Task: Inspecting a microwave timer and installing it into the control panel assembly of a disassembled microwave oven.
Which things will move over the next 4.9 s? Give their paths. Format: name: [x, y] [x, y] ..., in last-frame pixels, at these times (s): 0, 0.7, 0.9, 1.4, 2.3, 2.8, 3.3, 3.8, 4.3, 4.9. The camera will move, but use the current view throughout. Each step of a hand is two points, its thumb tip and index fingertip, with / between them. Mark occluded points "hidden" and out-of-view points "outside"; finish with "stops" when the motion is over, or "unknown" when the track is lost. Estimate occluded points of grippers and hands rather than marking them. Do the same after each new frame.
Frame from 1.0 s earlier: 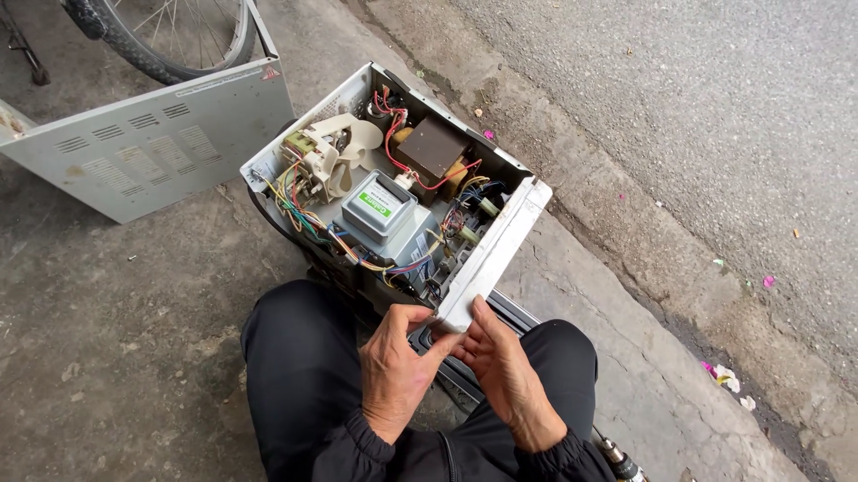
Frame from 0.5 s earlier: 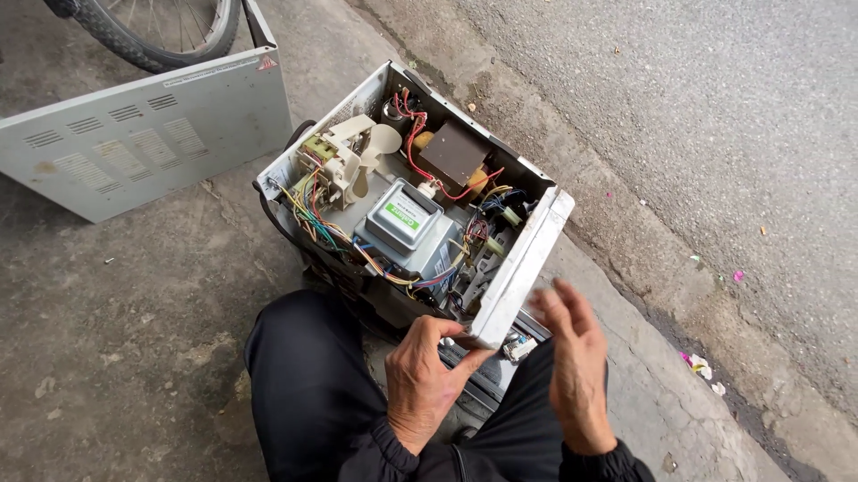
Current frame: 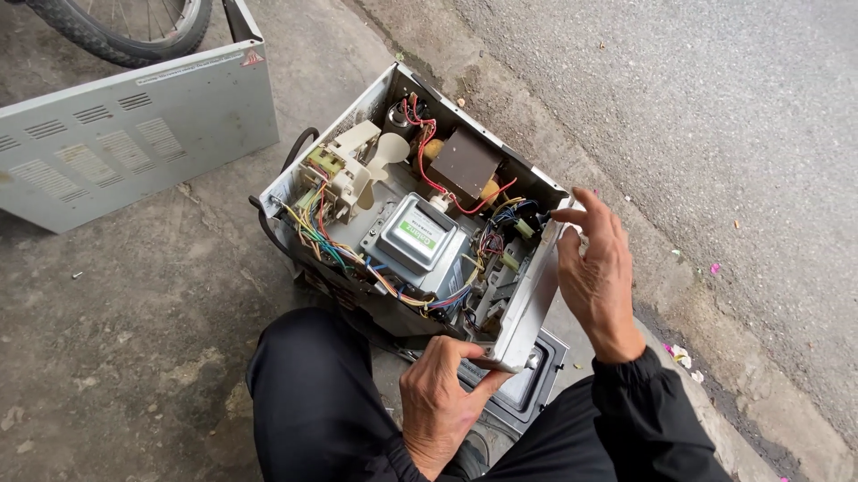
silver microwave control panel: [531, 292] [533, 293] [535, 292] [536, 285] [539, 290] [544, 290] [538, 294] [544, 285] [544, 261] [547, 262]
left hand: [508, 373]/[476, 356] [507, 374]/[476, 357] [507, 373]/[477, 356] [502, 375]/[470, 355] [509, 378]/[476, 357] [512, 378]/[477, 359] [510, 378]/[478, 357] [510, 373]/[478, 352] [503, 351]/[473, 328] [516, 349]/[483, 332]
right hand: [573, 237]/[577, 186] [562, 224]/[539, 190] [567, 226]/[537, 193] [594, 228]/[577, 221] [578, 221]/[556, 227] [609, 222]/[612, 213] [563, 215]/[550, 195] [610, 217]/[600, 187] [545, 324]/[527, 331] [538, 313]/[517, 306]

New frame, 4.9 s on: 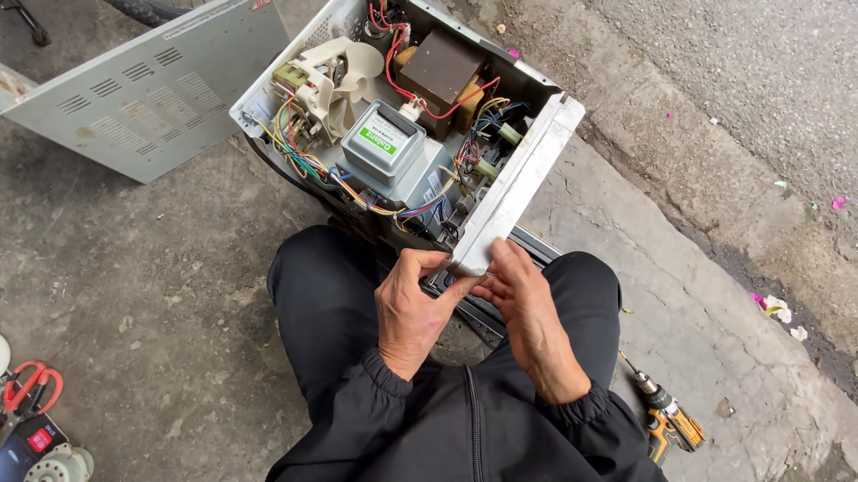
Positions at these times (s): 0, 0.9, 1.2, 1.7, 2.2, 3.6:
silver microwave control panel: [517, 185] [527, 165] [514, 146] [481, 136] [484, 156] [488, 155]
white mechanical microwave timer: [548, 289] [548, 289] [548, 289] [542, 260] [546, 266] [622, 274]
round silver knob: hidden hidden [544, 232] [544, 232] [503, 252] [556, 229]
round silver knob: hidden hidden [564, 279] [564, 279] [564, 279] [606, 288]
left hand: [481, 280]/[444, 263] [480, 272]/[443, 248] [467, 262]/[425, 236] [438, 223]/[395, 198] [450, 228]/[411, 204] [468, 220]/[430, 194]
right hand: [497, 240]/[498, 237] [546, 227]/[523, 216] [629, 217]/[618, 215] [544, 271]/[562, 246] [459, 264]/[468, 237] [647, 277]/[622, 269]

